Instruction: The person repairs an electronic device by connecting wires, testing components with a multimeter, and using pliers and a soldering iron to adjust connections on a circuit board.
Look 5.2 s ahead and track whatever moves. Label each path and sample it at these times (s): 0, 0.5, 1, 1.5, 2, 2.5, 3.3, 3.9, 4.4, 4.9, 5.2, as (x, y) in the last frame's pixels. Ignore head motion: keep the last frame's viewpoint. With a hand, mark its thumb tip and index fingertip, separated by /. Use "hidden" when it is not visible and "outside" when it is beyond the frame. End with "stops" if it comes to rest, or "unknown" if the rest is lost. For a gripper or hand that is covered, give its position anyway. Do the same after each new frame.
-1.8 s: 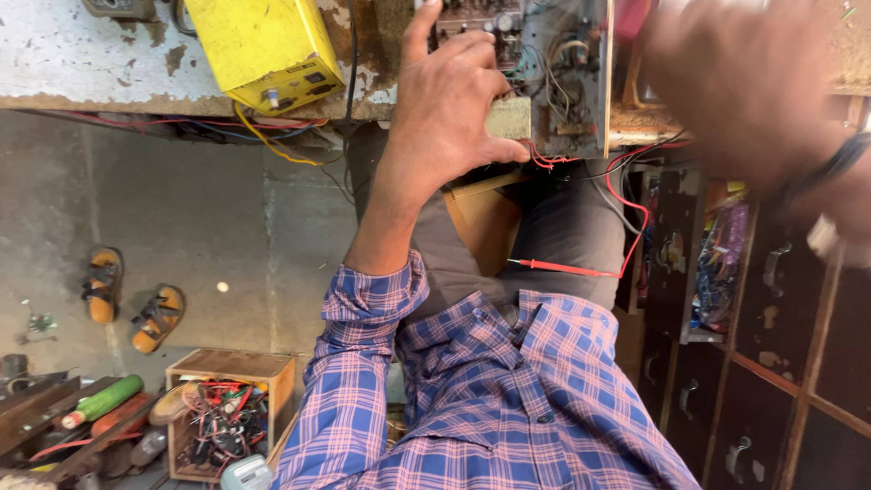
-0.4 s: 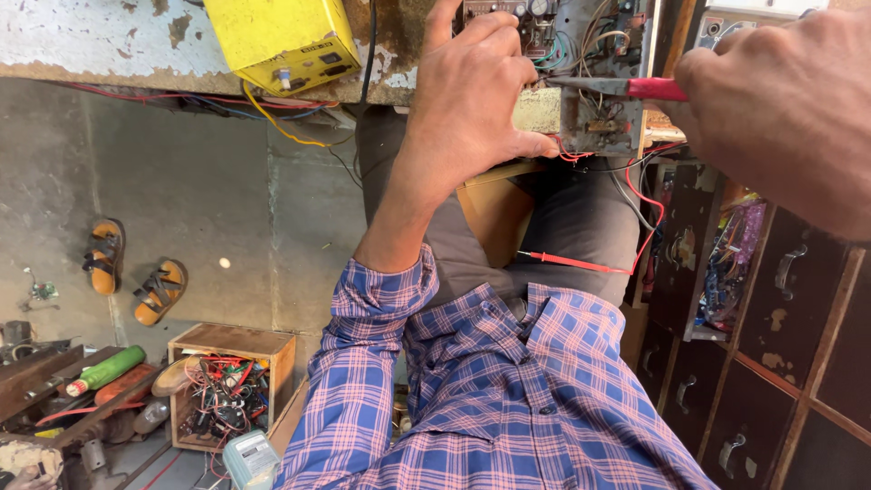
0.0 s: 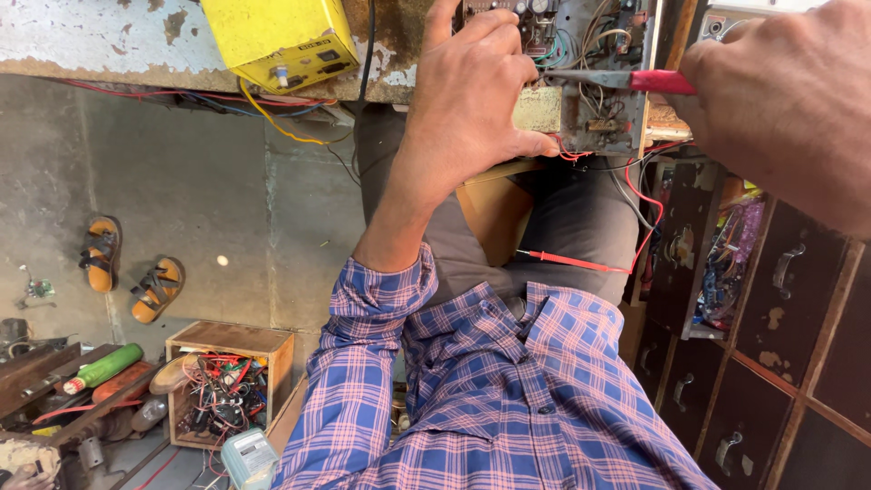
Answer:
red-handled long-nose pliers: (649, 82) (638, 88) (638, 88) (678, 6) (662, 79) (640, 87) (641, 65) (653, 74) (637, 80) (641, 83) (644, 85)
right hand: (679, 107)/(734, 93) (681, 129)/(711, 85) (666, 110)/(716, 88) (683, 81)/(737, 63) (692, 101)/(737, 83) (667, 115)/(725, 90) (748, 91)/(738, 81) (681, 104)/(739, 81) (676, 112)/(730, 81) (699, 90)/(735, 61) (672, 110)/(723, 86)

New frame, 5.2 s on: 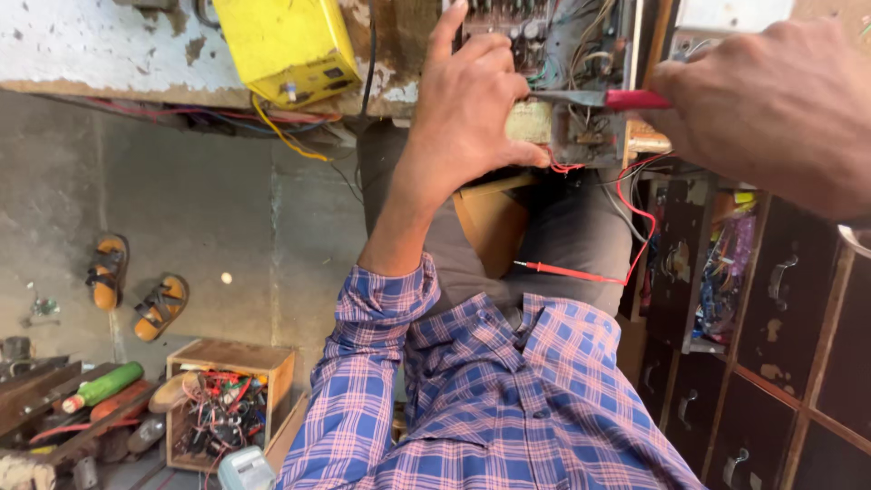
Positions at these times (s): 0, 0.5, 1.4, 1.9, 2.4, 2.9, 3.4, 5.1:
red-handled long-nose pliers: (627, 99) (629, 98) hidden hidden (837, 21) (859, 9) (859, 9) outside
left hand: (547, 165)/(520, 101) (545, 166)/(521, 101) (523, 163)/(495, 99) (567, 142)/(536, 102) (537, 67)/(523, 71) (536, 53)/(520, 53) (547, 55)/(544, 11) (564, 59)/(555, 54)
right hand: (654, 122)/(701, 100) (655, 123)/(711, 110) (673, 76)/(706, 50) unknown

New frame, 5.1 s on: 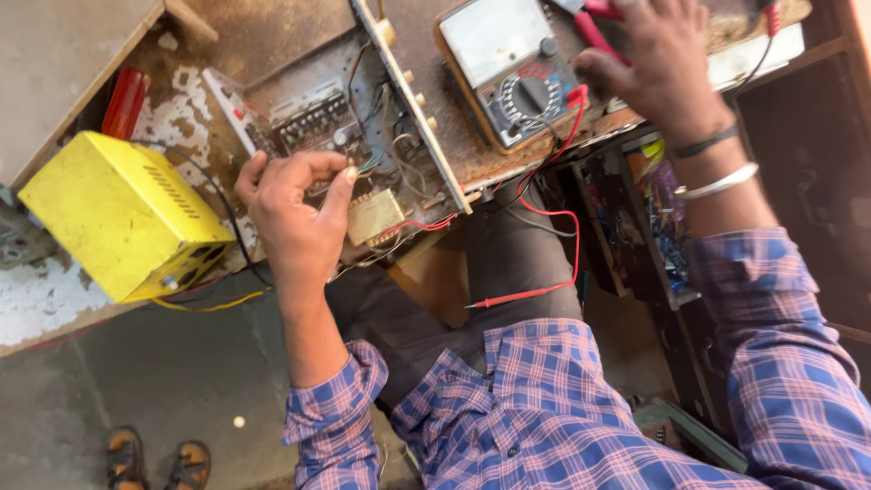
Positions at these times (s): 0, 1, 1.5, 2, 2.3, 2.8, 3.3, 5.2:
red-handled long-nose pliers: (593, 19) (642, 136) (421, 220) (388, 242) (377, 233) (379, 226) (381, 226) (557, 54)
left hand: (348, 168)/(338, 169) (314, 184)/(306, 181) (306, 191)/(300, 190) (317, 196)/(315, 192) (323, 197)/(310, 191) (321, 195)/(311, 198) (321, 203)/(314, 202) (322, 194)/(300, 172)
right hand: (586, 53)/(613, 0) (658, 91)/(604, 86) (408, 270)/(386, 258) (389, 301)/(351, 268) (387, 285)/(336, 268) (386, 270)/(341, 269) (389, 271)/(338, 271) (689, 26)/(697, 30)

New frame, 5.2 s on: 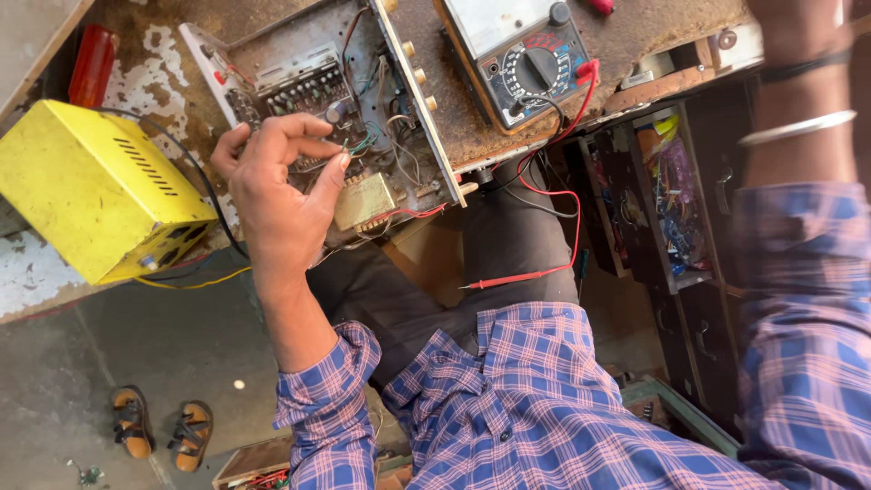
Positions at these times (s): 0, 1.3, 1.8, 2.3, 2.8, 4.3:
red and black soldering iron: hidden (701, 307) (719, 377) (459, 196) (451, 192) (453, 190)
left hand: (343, 157)/(321, 133) (333, 170)/(304, 150) (333, 168)/(303, 147) (328, 172)/(291, 143) (335, 168)/(308, 167) (334, 167)/(306, 162)
right hand: outside (673, 137)/(654, 128) (602, 221)/(589, 199) (466, 219)/(472, 185) stops

